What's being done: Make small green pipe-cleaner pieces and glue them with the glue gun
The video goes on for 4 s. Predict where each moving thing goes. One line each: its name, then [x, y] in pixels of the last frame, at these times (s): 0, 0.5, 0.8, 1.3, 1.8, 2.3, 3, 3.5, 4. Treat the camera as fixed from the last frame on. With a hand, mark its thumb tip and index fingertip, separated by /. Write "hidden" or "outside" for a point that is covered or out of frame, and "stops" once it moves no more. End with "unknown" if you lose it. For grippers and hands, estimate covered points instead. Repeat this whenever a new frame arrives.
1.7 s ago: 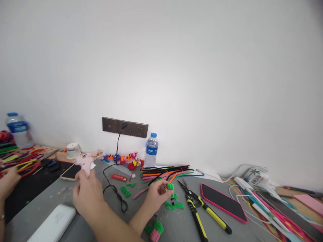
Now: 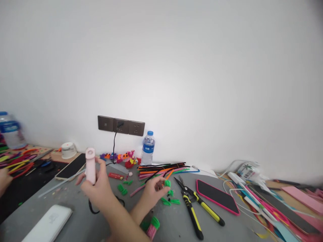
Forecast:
pink hot glue gun: [91, 166] [172, 160] [180, 176] [175, 180] stops
folded green pipe-cleaner body: [168, 184] [155, 169] [154, 169] [154, 170] [155, 170] [154, 170] [152, 168] [150, 166] [152, 168]
left hand: [169, 188]/[168, 184] [156, 169]/[155, 168] [154, 168]/[151, 167] [153, 168]/[151, 167] [155, 169]/[153, 168] [155, 169]/[152, 168] [152, 167]/[149, 166] stops
right hand: [83, 187]/[89, 165] [170, 168]/[162, 167] [177, 177]/[169, 181] [173, 183]/[165, 186] [173, 183]/[166, 187] stops

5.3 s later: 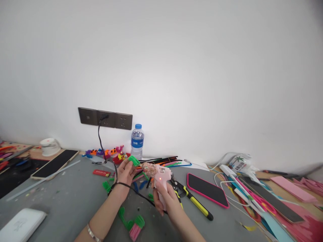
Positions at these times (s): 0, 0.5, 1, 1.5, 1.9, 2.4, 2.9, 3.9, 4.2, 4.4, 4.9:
pink hot glue gun: [160, 176] [161, 175] [160, 176] [161, 176] [162, 175] [164, 175] [91, 219] [67, 186] stops
small green pipe-cleaner loop: hidden hidden hidden hidden hidden hidden [163, 198] [163, 198] [163, 198] [163, 198] [160, 186]
left hand: [133, 161]/[131, 159] [135, 164]/[133, 161] [134, 162]/[131, 160] [134, 162]/[131, 160] [133, 162]/[130, 160] [137, 164]/[133, 161] [135, 165]/[133, 165] [134, 163]/[133, 163] [133, 160]/[131, 161] [133, 161]/[131, 161] [136, 164]/[134, 163]
right hand: [157, 181]/[152, 189] [158, 180]/[153, 188] [157, 181]/[152, 188] [156, 182]/[152, 188] [158, 180]/[151, 183] [167, 180]/[154, 191] outside/[91, 218] [54, 217]/[63, 203] [129, 180]/[127, 192] [155, 174]/[156, 185] [155, 201]/[153, 200]

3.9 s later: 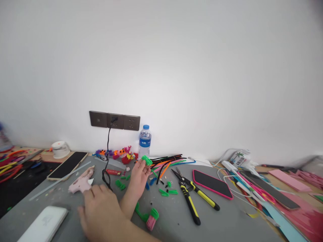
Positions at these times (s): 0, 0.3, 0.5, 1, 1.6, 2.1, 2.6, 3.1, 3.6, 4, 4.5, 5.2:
folded green pipe-cleaner body: [146, 160] [144, 159] [145, 159] [148, 161] [155, 166] [158, 168] [158, 168] [159, 169] [162, 175] [165, 178] [158, 171] [159, 172]
small green pipe-cleaner loop: [173, 192] [173, 192] [173, 192] [169, 182] [166, 170] [171, 165] [172, 170] [172, 170] [173, 179] [173, 180] [180, 170] [177, 172]
left hand: [145, 161]/[144, 161] [143, 159]/[141, 159] [143, 159]/[141, 159] [147, 161]/[144, 161] [154, 166]/[151, 164] [157, 167]/[154, 166] [159, 168]/[156, 167] [158, 168]/[156, 167] [163, 171]/[161, 171] [166, 174]/[165, 175] [159, 171]/[157, 166] [159, 174]/[157, 168]
right hand: [79, 211]/[84, 199] [145, 175]/[143, 186] [165, 170]/[166, 181] [166, 196]/[164, 194] [166, 174]/[167, 175] [170, 167]/[170, 166] [172, 166]/[170, 167] [175, 167]/[175, 168] [174, 174]/[174, 176] [175, 175]/[174, 177] [182, 163]/[183, 168] [174, 168]/[173, 165]

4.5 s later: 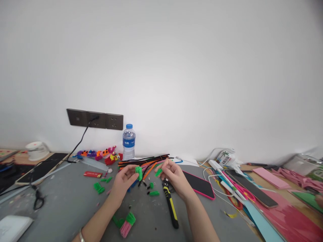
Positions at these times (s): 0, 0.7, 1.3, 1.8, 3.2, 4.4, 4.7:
small green pipe-cleaner loop: [158, 173] [157, 174] [153, 171] [147, 173] [144, 174] hidden hidden
right hand: [161, 165]/[164, 170] [155, 170]/[155, 166] [154, 171]/[154, 170] [149, 173]/[152, 172] [144, 174]/[149, 178] [146, 176]/[145, 179] [146, 176]/[145, 179]

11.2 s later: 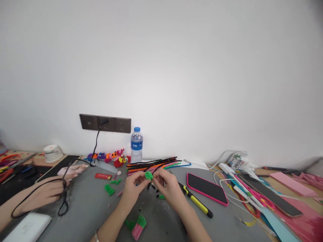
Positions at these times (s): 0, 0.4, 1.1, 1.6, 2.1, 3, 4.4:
right hand: [155, 179]/[153, 183] [158, 173]/[163, 177] [156, 178]/[155, 181] stops

